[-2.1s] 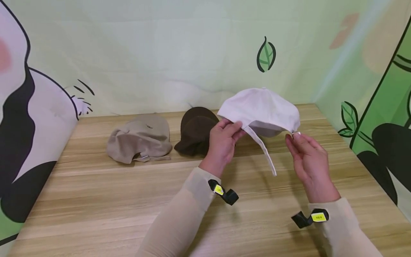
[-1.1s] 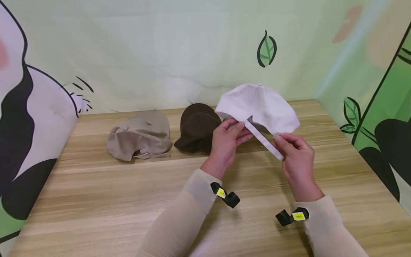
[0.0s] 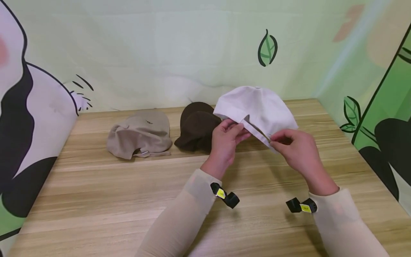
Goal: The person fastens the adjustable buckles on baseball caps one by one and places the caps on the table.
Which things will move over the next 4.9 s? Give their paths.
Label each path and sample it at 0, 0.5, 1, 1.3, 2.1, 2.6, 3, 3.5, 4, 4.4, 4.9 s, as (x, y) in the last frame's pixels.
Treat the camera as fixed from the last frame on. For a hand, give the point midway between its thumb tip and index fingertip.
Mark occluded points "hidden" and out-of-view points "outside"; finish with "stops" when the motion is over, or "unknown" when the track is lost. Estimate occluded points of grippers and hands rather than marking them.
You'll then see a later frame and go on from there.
white baseball cap: (256, 110) (250, 110) (251, 112) (251, 112) (249, 107) (248, 105) (248, 106) (247, 105) (245, 105) stops
left hand: (238, 123) (233, 121) (236, 121) (237, 122) (234, 120) (233, 117) (232, 117) stops
right hand: (263, 140) (259, 142) (260, 144) (259, 146) (261, 136) (262, 135) (262, 135) (263, 134) (261, 133) (258, 133) (256, 132)

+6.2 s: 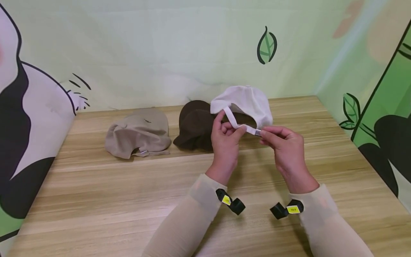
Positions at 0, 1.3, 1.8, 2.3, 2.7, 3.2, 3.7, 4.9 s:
left hand: (231, 118) (234, 122) (235, 122) (236, 121) (236, 121) (236, 122) (235, 122) (235, 126)

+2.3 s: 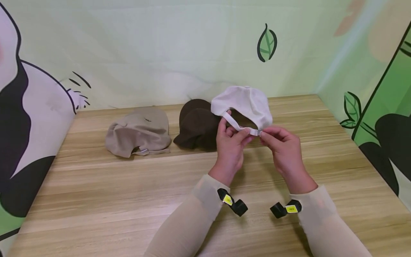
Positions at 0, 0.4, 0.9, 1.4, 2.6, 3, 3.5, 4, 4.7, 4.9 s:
left hand: (236, 120) (236, 120) (236, 120) (235, 120) (235, 124) (239, 126) (239, 125) (240, 127) stops

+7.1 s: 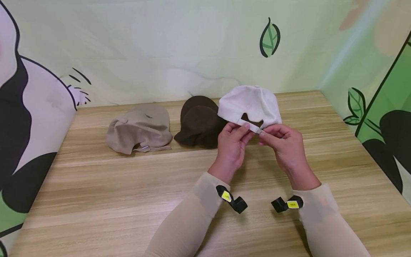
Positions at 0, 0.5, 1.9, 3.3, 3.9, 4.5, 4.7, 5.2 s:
white baseball cap: (250, 106) (250, 106) (252, 107) (259, 110) (266, 117) (265, 126) (268, 128) (274, 123)
left hand: (241, 123) (243, 124) (244, 125) (233, 122) (234, 125) (240, 132) (242, 133) (245, 131)
right hand: (255, 132) (258, 133) (257, 133) (271, 133) (286, 128) (280, 131) (280, 133) (288, 128)

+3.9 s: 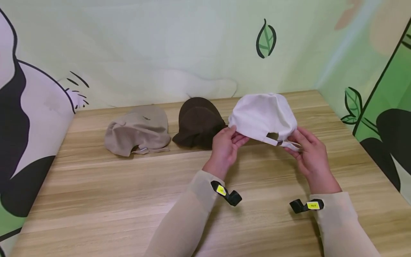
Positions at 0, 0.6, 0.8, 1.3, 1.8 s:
white baseball cap: (263, 118) (263, 127) (266, 128) (272, 124) hidden
left hand: (232, 126) (238, 133) (240, 134) (243, 132) unknown

